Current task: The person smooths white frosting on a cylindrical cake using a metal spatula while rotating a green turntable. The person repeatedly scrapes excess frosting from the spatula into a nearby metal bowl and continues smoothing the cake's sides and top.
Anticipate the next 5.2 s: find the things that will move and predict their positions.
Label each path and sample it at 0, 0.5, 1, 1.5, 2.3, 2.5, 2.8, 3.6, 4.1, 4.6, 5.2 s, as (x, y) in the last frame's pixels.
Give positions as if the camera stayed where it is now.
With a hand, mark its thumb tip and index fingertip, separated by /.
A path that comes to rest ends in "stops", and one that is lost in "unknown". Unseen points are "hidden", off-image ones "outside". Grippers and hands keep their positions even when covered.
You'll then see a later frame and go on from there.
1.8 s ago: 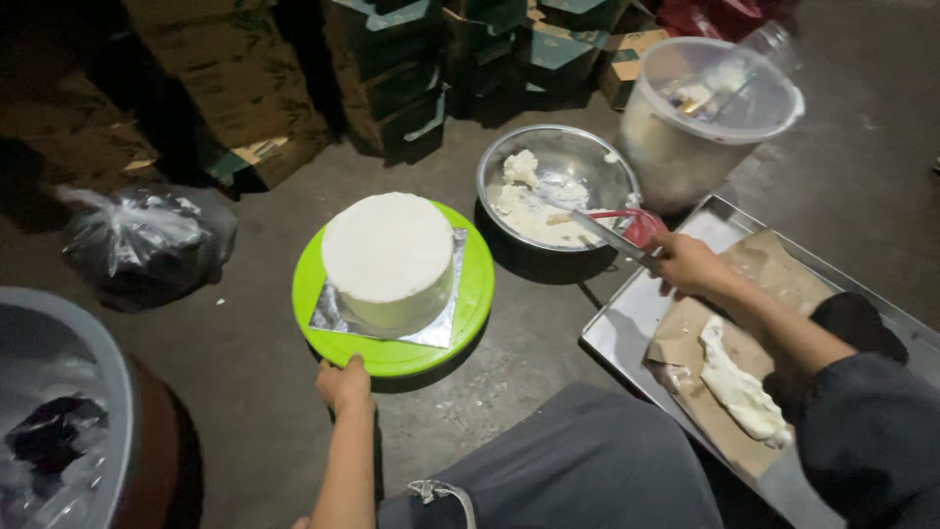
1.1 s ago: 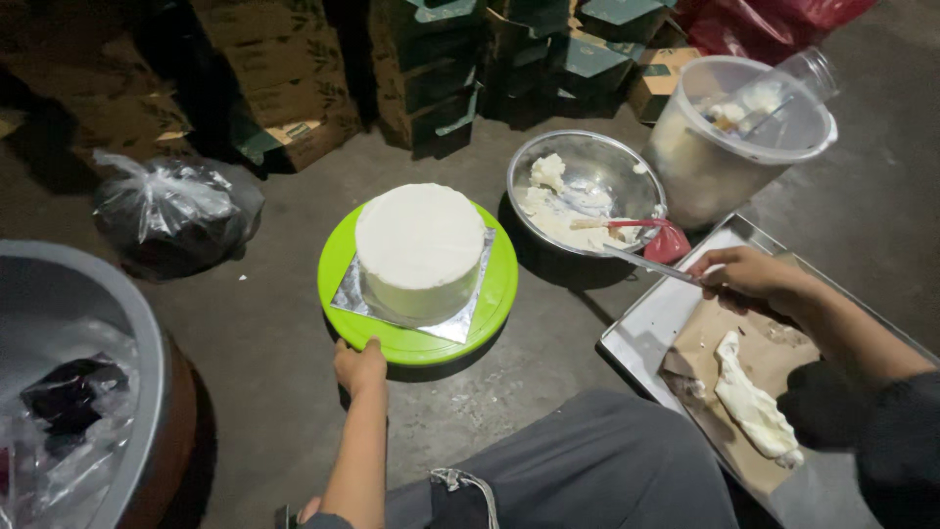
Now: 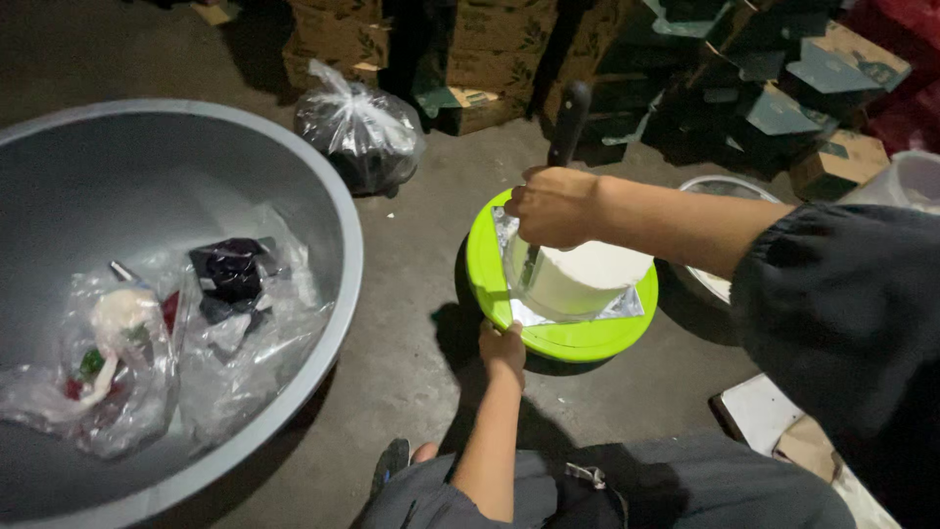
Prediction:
metal spatula with black handle: (552, 191) (507, 195) (529, 231) (519, 185) (513, 198) (517, 209) (539, 228) (547, 162) (531, 161) (540, 199) (575, 240)
left hand: (519, 317)/(497, 305) (492, 325)/(482, 312) (478, 319)/(464, 306) (478, 311)/(471, 307) (490, 321)/(483, 313) (485, 316)/(479, 318) (475, 304)/(464, 302) (494, 322)/(480, 326) (505, 335)/(494, 330) (495, 326)/(484, 322) (468, 302)/(463, 292)
right hand: (557, 242)/(559, 236) (497, 229)/(501, 222) (528, 258)/(536, 242) (512, 219)/(520, 211) (508, 227)/(511, 217) (522, 243)/(524, 236) (539, 261)/(545, 253) (518, 191)/(527, 180) (522, 192)/(528, 185) (530, 230)/(542, 225) (576, 271)/(587, 262)

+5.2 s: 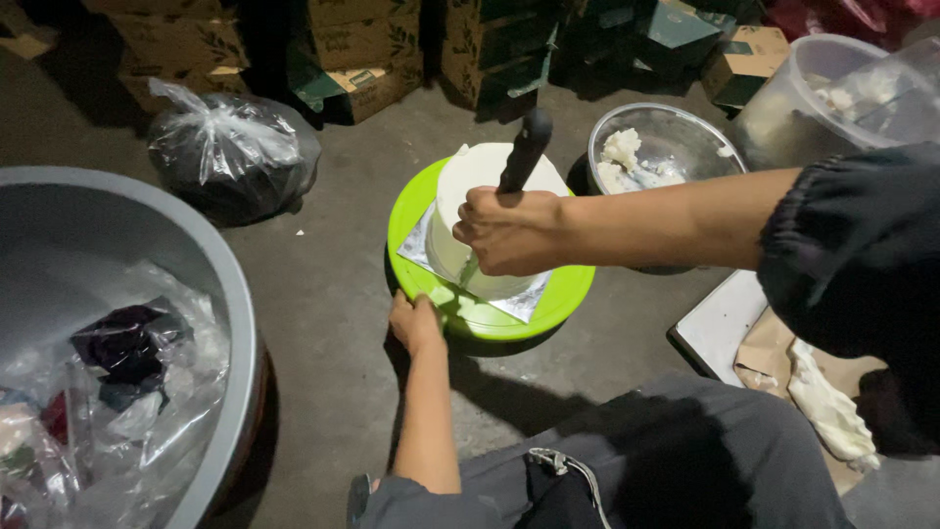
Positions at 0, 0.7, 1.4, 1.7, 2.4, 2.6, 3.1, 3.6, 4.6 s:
metal spatula with black handle: (502, 210) (490, 157) (435, 177) (474, 201) (551, 205) (582, 208) (443, 138) (437, 156) (592, 200)
left hand: (420, 294)/(414, 285) (411, 301)/(418, 306) (483, 317)/(454, 311) (451, 309)/(433, 305) (410, 279)/(378, 276) (404, 271)/(384, 281) (466, 301)/(449, 311) (473, 313)/(443, 313) (402, 272)/(371, 276)
right hand: (511, 242)/(520, 230) (505, 185)/(508, 179) (439, 212)/(447, 203) (487, 229)/(495, 218) (561, 241)/(569, 230) (610, 245)/(617, 230) (434, 177)/(445, 166) (439, 194)/(449, 186) (606, 244)/(617, 226)

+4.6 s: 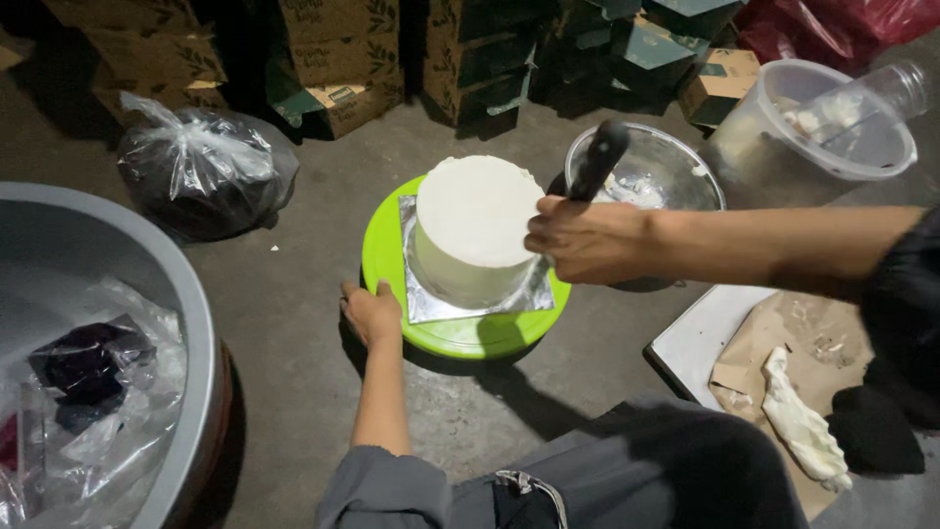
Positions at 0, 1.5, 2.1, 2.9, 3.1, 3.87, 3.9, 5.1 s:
metal spatula with black handle: (567, 217) (458, 201) (508, 220) (467, 182) (433, 181) (483, 232) (485, 231) (425, 164)
left hand: (383, 285)/(352, 289) (430, 308)/(417, 317) (402, 294)/(382, 293) (439, 323)/(429, 327) (461, 332)/(443, 329) (418, 309)/(395, 313) (415, 306)/(390, 309) (457, 332)/(442, 334)
right hand: (581, 262)/(591, 243) (466, 239)/(470, 225) (520, 254)/(526, 241) (456, 226)/(464, 216) (432, 220)/(441, 213) (495, 267)/(500, 253) (497, 268)/(503, 254) (424, 204)/(432, 198)

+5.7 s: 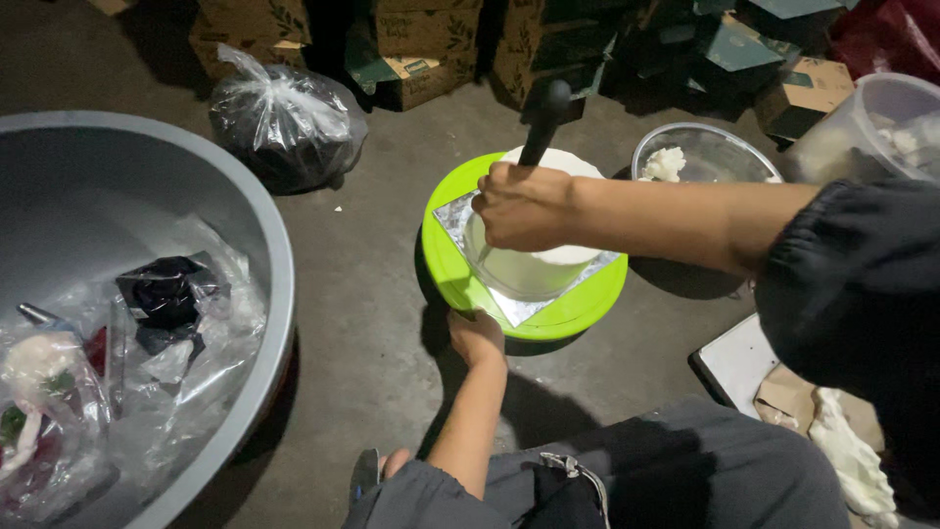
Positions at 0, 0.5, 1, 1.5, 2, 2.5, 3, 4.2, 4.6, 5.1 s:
metal spatula with black handle: (515, 184) (579, 216) (667, 210) (498, 163) (497, 192) (563, 219) (645, 196) (506, 179) (540, 196) (627, 192)
left hand: (476, 306)/(461, 302) (439, 278)/(423, 271) (420, 248)/(419, 251) (492, 314)/(486, 313) (471, 309)/(463, 309) (429, 277)/(425, 276) (410, 242)/(403, 269) (454, 292)/(450, 298) (433, 272)/(420, 277) (418, 250)/(403, 270)
right hand: (517, 225)/(522, 213) (580, 256)/(586, 242) (683, 248)/(676, 234) (484, 205)/(501, 197) (494, 228)/(503, 219) (566, 259)/(579, 247) (642, 248)/(640, 228) (508, 219)/(517, 207) (545, 232)/(559, 225) (615, 239)/(625, 229)

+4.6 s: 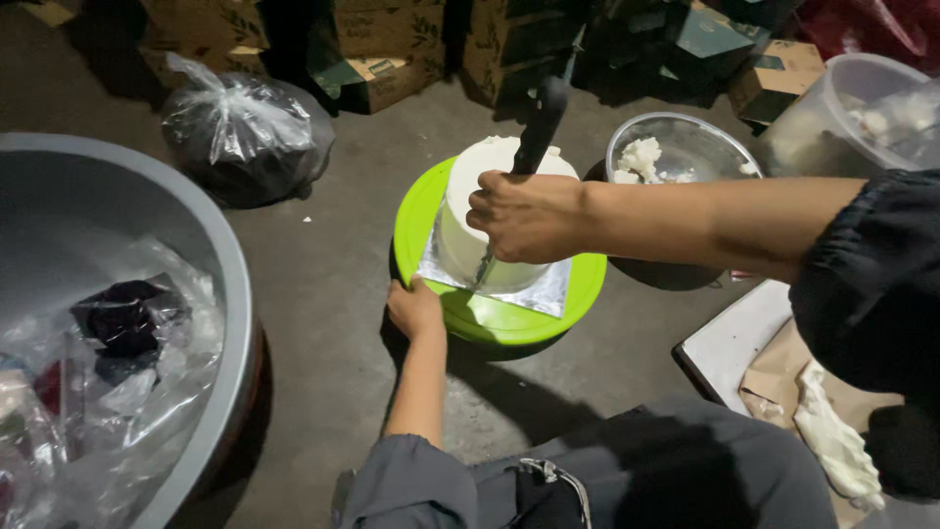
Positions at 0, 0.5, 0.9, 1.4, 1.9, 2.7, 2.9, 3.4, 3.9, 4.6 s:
metal spatula with black handle: (514, 195) (602, 187) (459, 121) (465, 148) (514, 190) (639, 176) (522, 134) (474, 135) (493, 168) (545, 207)
left hand: (415, 276)/(402, 282) (398, 254)/(384, 276) (465, 307)/(447, 321) (465, 313)/(445, 308) (428, 293)/(406, 291) (388, 252)/(385, 266) (414, 295)/(407, 307) (484, 314)/(472, 319) (465, 308)/(451, 309) (415, 269)/(396, 267)
right hand: (521, 232)/(535, 225) (593, 237)/(602, 225) (451, 164)/(463, 155) (461, 190)/(473, 181) (520, 226)/(532, 215) (621, 239)/(614, 223) (531, 177)/(529, 169) (470, 171)/(477, 168) (496, 207)/(507, 195) (557, 243)/(564, 231)

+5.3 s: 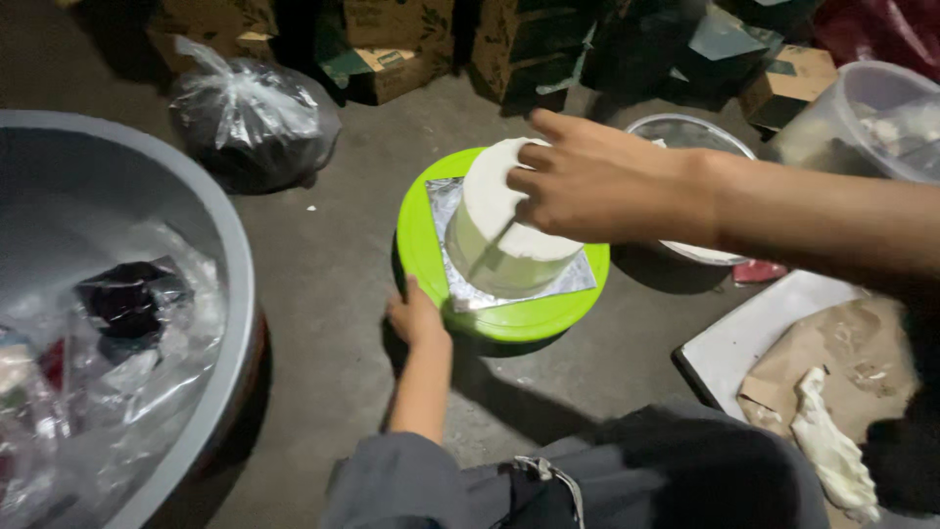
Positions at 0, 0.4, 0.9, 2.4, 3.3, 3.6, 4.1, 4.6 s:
metal spatula with black handle: (551, 169) (464, 154) (500, 193) (492, 155) (497, 197) (522, 204) (559, 206) (602, 202)
left hand: (411, 275)/(405, 291) (471, 307)/(463, 316) (447, 297)/(437, 303) (482, 311)/(472, 315) (467, 308)/(435, 303) (442, 290)/(405, 281) (414, 254)/(386, 243) (402, 229)/(381, 219)
right hand: (555, 215)/(554, 209) (463, 196)/(477, 183) (506, 236)/(516, 220) (484, 207)/(491, 200) (495, 237)/(506, 226) (533, 244)/(543, 229) (566, 249)/(572, 233) (621, 252)/(619, 229)

